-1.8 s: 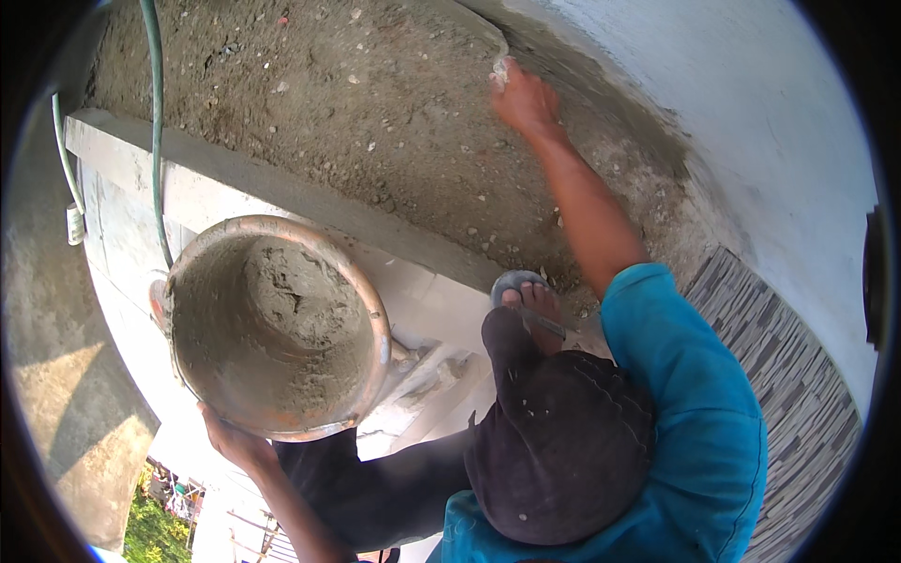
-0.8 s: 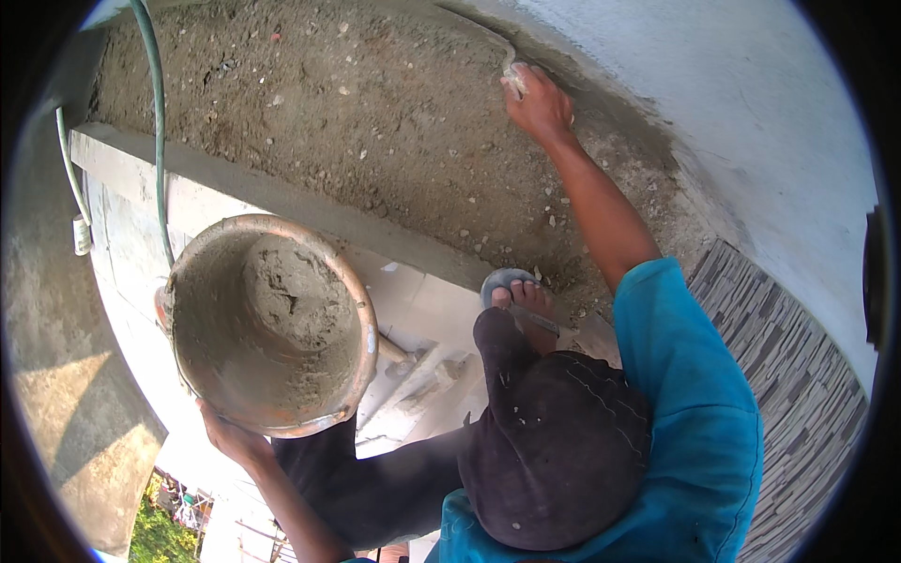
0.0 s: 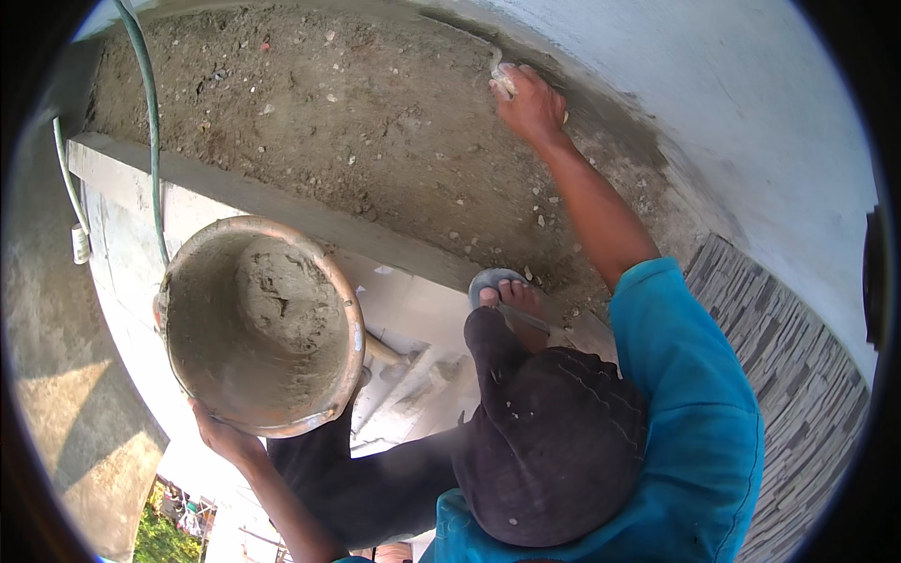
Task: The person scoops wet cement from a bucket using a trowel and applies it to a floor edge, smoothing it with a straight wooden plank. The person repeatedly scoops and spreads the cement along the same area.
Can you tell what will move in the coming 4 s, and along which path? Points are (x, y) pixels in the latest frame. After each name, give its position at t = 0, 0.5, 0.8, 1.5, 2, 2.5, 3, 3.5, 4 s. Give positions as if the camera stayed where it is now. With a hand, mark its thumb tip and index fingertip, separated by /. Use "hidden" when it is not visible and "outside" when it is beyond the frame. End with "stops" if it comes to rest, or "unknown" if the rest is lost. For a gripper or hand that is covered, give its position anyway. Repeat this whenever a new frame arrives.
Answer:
metal trowel with wooden handle: (484, 44) (517, 76) (535, 75) (521, 76) (532, 64) (463, 52) (511, 66) (557, 96) (486, 85)
right hand: (495, 89)/(504, 68) (527, 115)/(535, 98) (541, 114)/(552, 97) (530, 111)/(538, 92) (537, 105)/(545, 85) (467, 88)/(478, 74) (515, 109)/(527, 94) (552, 140)/(565, 125) (490, 111)/(501, 104)

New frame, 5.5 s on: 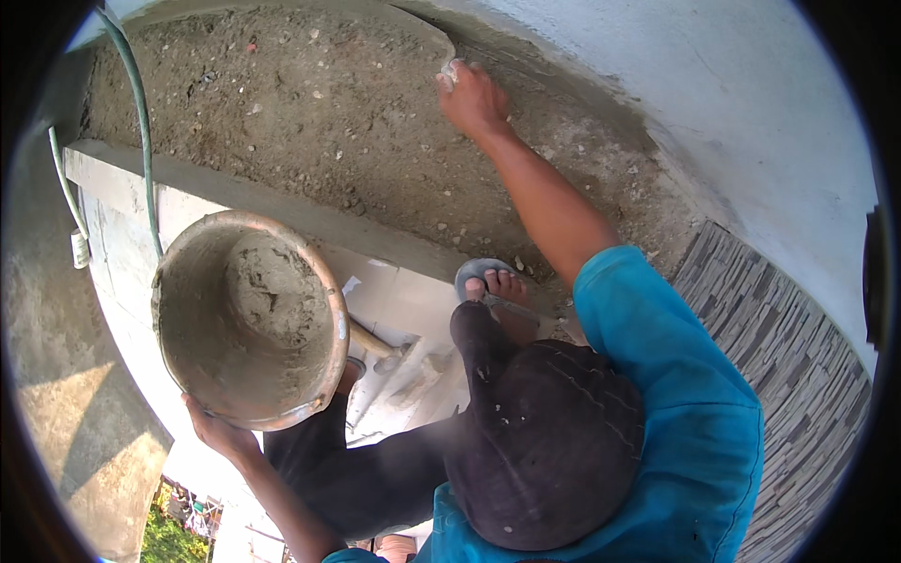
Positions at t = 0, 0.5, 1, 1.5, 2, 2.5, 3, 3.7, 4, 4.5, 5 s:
round cement bucket: (252, 320) (250, 315) (248, 313) (250, 316) (250, 316) (240, 318) (234, 314) stops
metal trowel with wooden handle: (442, 41) (490, 71) (514, 62) (491, 64) (480, 33) (482, 52) (564, 93) (544, 88) (585, 110) (580, 107) (593, 102)
left hand: (184, 397)/(194, 381) (182, 395)/(193, 378) (182, 393)/(191, 380) (184, 394)/(195, 379) (183, 394)/(194, 380) (181, 394)/(190, 380) (176, 390)/(183, 375) (172, 385)/(178, 372) stops
right hand: (441, 80)/(456, 66) (498, 105)/(508, 89) (520, 96)/(531, 80) (504, 94)/(513, 78) (480, 76)/(491, 54) (484, 91)/(497, 77) (565, 133)/(577, 118) (545, 126)/(557, 114) (587, 147)/(596, 134) (576, 138)/(587, 126) (593, 138)/(605, 126)

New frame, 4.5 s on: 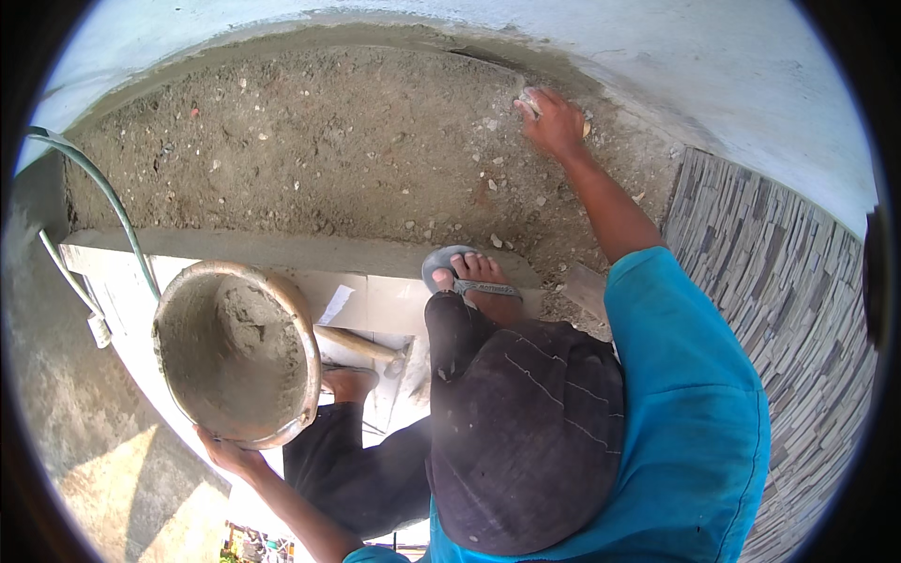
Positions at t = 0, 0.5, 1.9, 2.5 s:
metal trowel with wooden handle: (512, 73) (523, 64) (597, 87) (201, 254)
left hand: (196, 427)/(202, 416) (192, 427)/(198, 415) (185, 425)/(190, 414) (186, 403)/(192, 391)
right hand: (517, 106)/(527, 90) (534, 100)/(543, 84) (595, 129)/(603, 114) (254, 252)/(229, 242)

